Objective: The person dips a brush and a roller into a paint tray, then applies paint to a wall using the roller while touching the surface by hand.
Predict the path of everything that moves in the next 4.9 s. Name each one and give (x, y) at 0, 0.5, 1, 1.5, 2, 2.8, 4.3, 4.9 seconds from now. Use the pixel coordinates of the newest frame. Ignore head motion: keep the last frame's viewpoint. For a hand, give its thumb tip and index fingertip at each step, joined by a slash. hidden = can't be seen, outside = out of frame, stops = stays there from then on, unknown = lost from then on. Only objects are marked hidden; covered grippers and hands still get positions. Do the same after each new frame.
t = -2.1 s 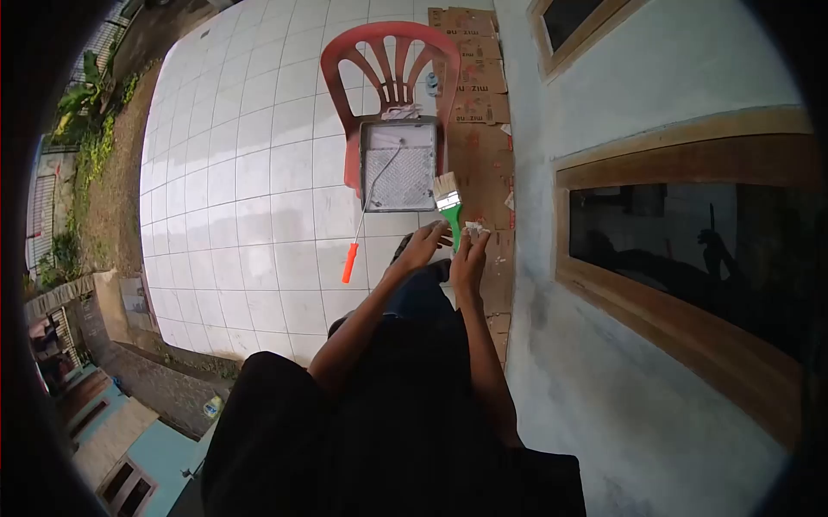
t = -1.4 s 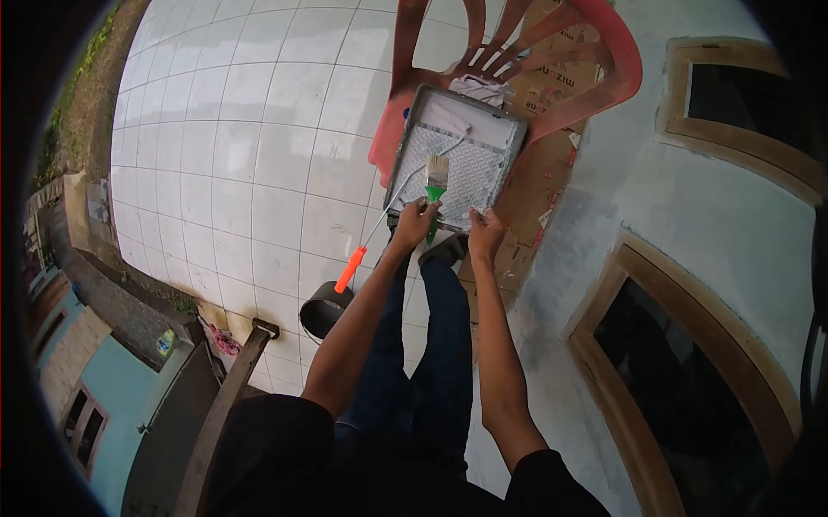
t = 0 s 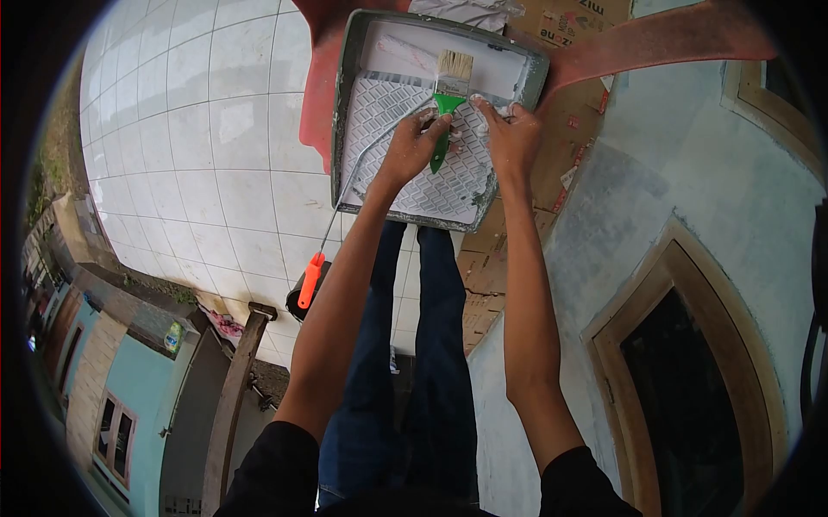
green-handled paintbrush: (448, 103) (447, 108) (453, 114) (455, 126) (444, 127) (492, 95) (484, 110) (494, 108)
left hand: (451, 118)/(453, 127) (451, 124)/(452, 130) (453, 130)/(458, 137) (451, 146)/(453, 152) (443, 142)/(450, 152) (412, 149)/(393, 117) (409, 136)/(392, 130) (408, 135)/(401, 147)
right hand: (488, 102)/(489, 111) (486, 123)/(483, 134) (504, 117)/(500, 129) (450, 108)/(468, 102) (472, 113)/(469, 119) (498, 111)/(505, 108) (487, 129)/(499, 119) (497, 129)/(505, 118)

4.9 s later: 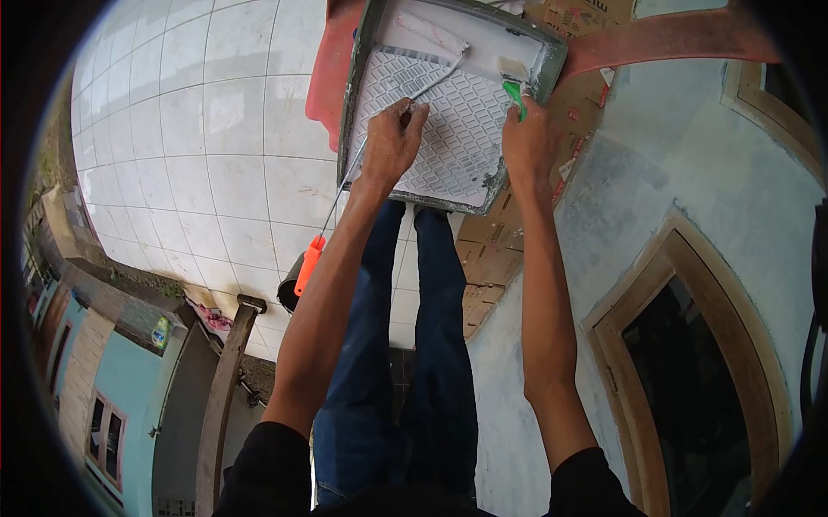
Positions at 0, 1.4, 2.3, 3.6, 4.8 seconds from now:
green-handled paintbrush: (512, 89) (480, 87) (518, 93) (496, 87) (513, 82)
left hand: (427, 109)/(417, 123) (425, 101)/(407, 108) (417, 92)/(405, 108) (400, 111)/(385, 80) (388, 115)/(373, 80)
right hand: (515, 109)/(523, 100) (486, 102)/(494, 94) (514, 111)/(524, 104) (503, 99)/(509, 96) (516, 100)/(522, 101)

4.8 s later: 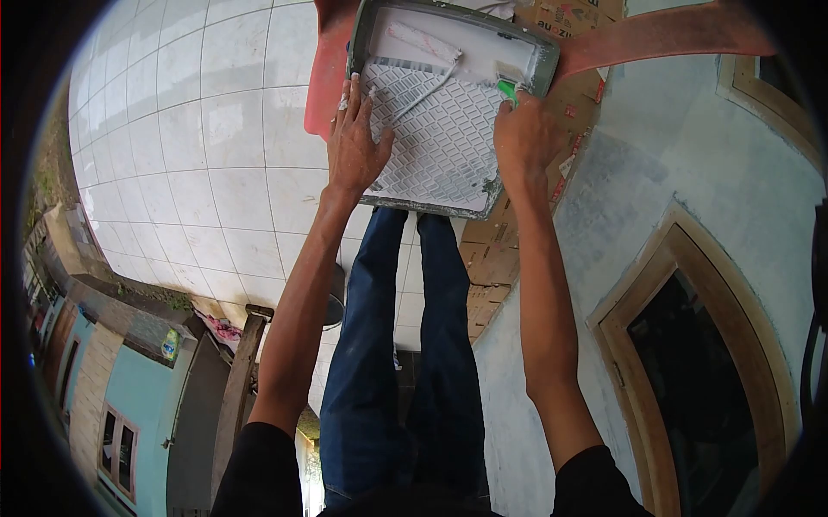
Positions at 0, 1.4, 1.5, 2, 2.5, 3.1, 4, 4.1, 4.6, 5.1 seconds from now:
green-handled paintbrush: (507, 88) (486, 84) (500, 81) (503, 88) (496, 83) (513, 75) (507, 73) (496, 75) (500, 76) (517, 70)
right hand: (511, 107)/(518, 107) (495, 93)/(498, 95) (506, 91)/(514, 82) (513, 100)/(518, 101) (500, 94)/(513, 89) (520, 89)/(529, 83) (512, 89)/(523, 83) (499, 93)/(509, 85) (513, 81)/(511, 95) (533, 67)/(541, 68)

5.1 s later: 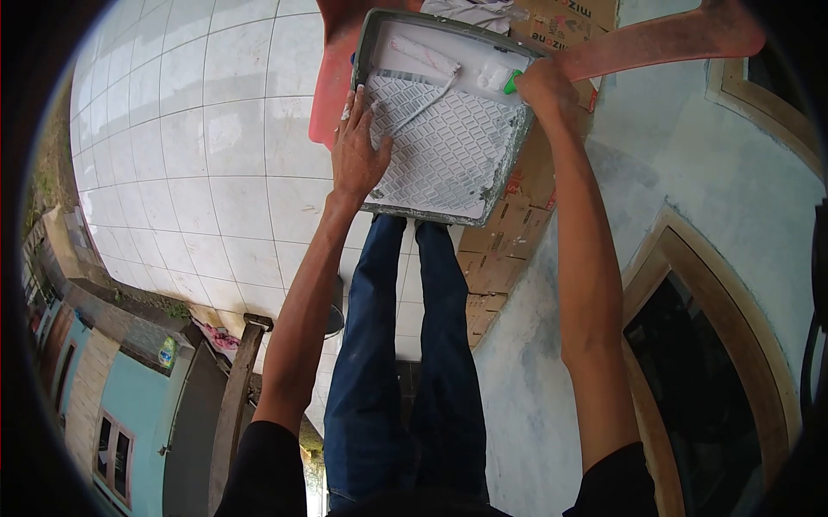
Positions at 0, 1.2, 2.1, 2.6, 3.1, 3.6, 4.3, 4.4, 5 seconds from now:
green-handled paintbrush: (512, 83) (508, 92) (486, 138) (480, 154) (481, 165) (499, 131) (502, 121) (489, 121) (492, 90)
right hand: (527, 79)/(535, 80) (516, 112)/(523, 110) (487, 158)/(496, 151) (480, 174)/(484, 170) (486, 177)/(482, 188) (505, 146)/(497, 156) (506, 134)/(500, 141) (497, 134)/(490, 143) (496, 105)/(500, 101)

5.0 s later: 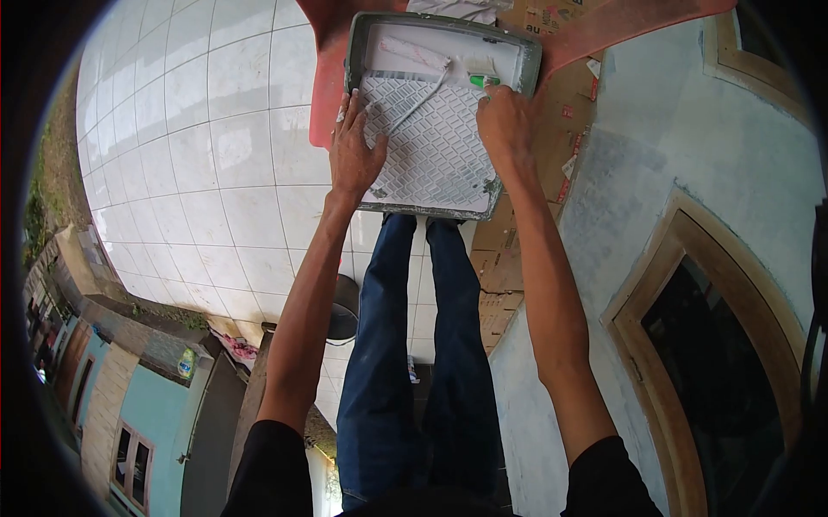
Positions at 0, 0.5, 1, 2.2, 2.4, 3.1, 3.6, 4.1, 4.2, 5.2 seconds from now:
green-handled paintbrush: (483, 80) (479, 72) (493, 74) (497, 104) stops
paint roller with orange handle: (392, 131) (392, 131) (392, 131) (392, 131) (392, 131) (363, 184) (384, 190) (427, 230) (419, 222) (422, 210)
left hand: (380, 134)/(367, 106) (380, 136)/(368, 107) (379, 136)/(368, 108) (377, 136)/(366, 107) (376, 136)/(367, 107) (371, 138)/(361, 109) (367, 141)/(360, 109) (368, 140)/(361, 107) (370, 139)/(364, 106) (364, 145)/(365, 110)
right hand: (487, 95)/(492, 91) (483, 89)/(488, 79) (489, 89)/(502, 86) (491, 142)/(503, 127) (485, 173)/(497, 160) (311, 265)/(347, 253) (347, 308)/(347, 313) (418, 348)/(417, 355) (407, 334)/(408, 340) (411, 317)/(410, 323)

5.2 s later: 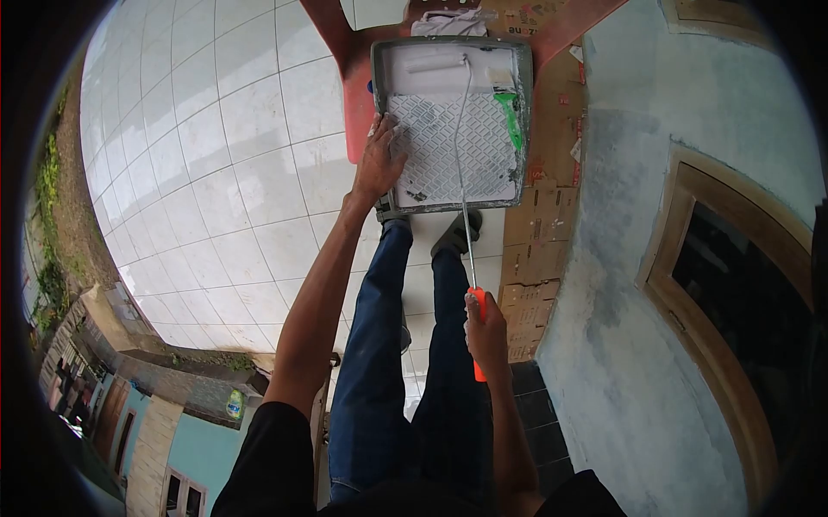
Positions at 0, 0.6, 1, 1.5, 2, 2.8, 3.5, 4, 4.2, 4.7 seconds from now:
paint roller with orange handle: (463, 200) (472, 204) (464, 213) (455, 201) (477, 255) (477, 263) (472, 238) (473, 245) (472, 227) (479, 273)
right hand: (470, 295)/(469, 304) (482, 302)/(477, 312) (472, 316)/(470, 331) (466, 296)/(457, 316) (487, 369)/(479, 378) (485, 379)/(481, 388) (479, 358)/(473, 366) (478, 356)/(473, 361) (480, 334)/(476, 345) (488, 380)/(486, 382)

